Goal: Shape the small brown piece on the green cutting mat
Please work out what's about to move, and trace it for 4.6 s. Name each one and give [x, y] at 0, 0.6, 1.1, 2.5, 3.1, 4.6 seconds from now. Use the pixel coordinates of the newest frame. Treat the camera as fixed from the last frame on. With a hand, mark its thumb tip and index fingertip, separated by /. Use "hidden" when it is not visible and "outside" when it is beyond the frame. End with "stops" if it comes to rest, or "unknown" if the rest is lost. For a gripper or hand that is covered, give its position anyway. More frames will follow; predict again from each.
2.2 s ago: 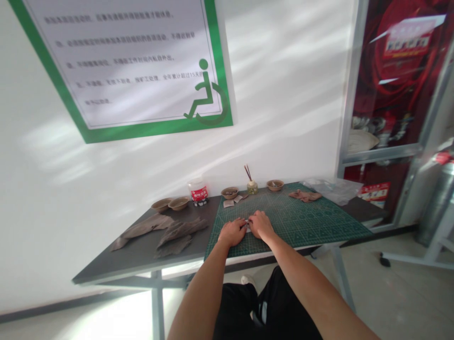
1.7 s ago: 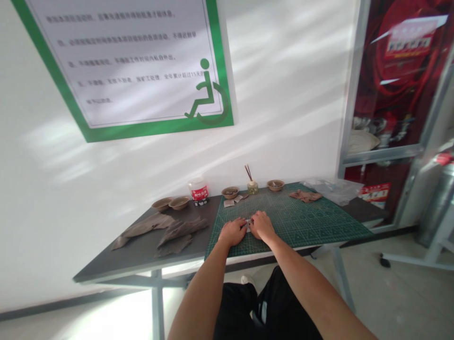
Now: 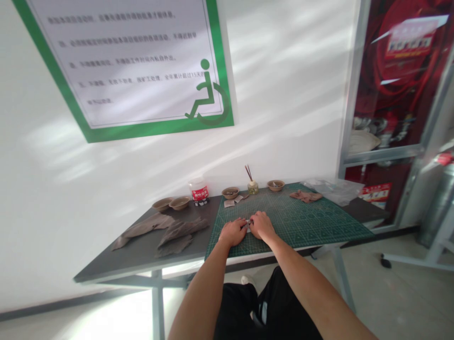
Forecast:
right hand: [251, 222]/[251, 222] [251, 222]/[251, 222] [251, 222]/[252, 222] [255, 215]/[254, 216] [258, 200]/[260, 205] [252, 181]/[252, 183]

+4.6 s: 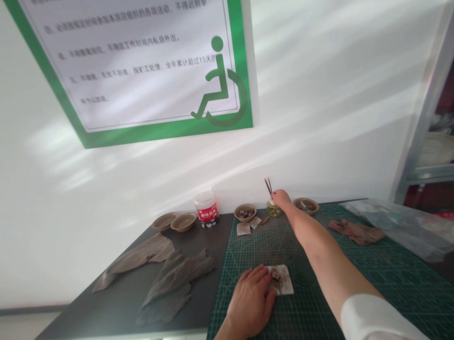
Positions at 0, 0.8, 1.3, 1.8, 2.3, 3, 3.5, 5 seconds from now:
small brown clay piece: [275, 276] [275, 276] [275, 275] [277, 276] [275, 277] [270, 267] [258, 249] [256, 248]
thin wooden paintbrush: [272, 192] [271, 192] [275, 188] [282, 185] [285, 191] [289, 196] [282, 202] [270, 218]
left hand: [273, 293]/[277, 278] [274, 294]/[277, 279] [273, 292]/[277, 279] [275, 293]/[279, 274] [274, 274]/[274, 266] [276, 269]/[274, 269] [256, 245]/[259, 249] [253, 248]/[257, 246]
right hand: [273, 195]/[273, 198] [272, 195]/[271, 196] [276, 188]/[274, 189] [283, 185]/[280, 185] [287, 190]/[284, 190] [290, 195]/[287, 195] [283, 200]/[279, 201] [270, 213]/[268, 219]

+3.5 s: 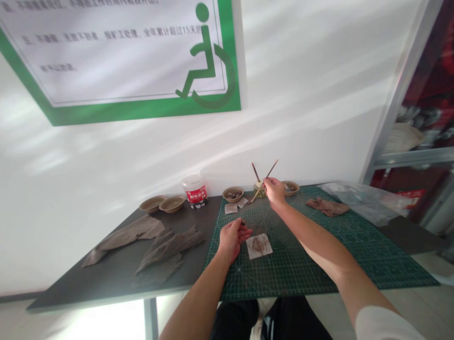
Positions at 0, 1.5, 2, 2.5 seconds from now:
thin wooden paintbrush: [265, 181] [253, 194] [251, 195] [258, 192]
right hand: [266, 181]/[263, 183] [254, 191]/[252, 197] [253, 193]/[252, 200] [260, 189]/[256, 191]

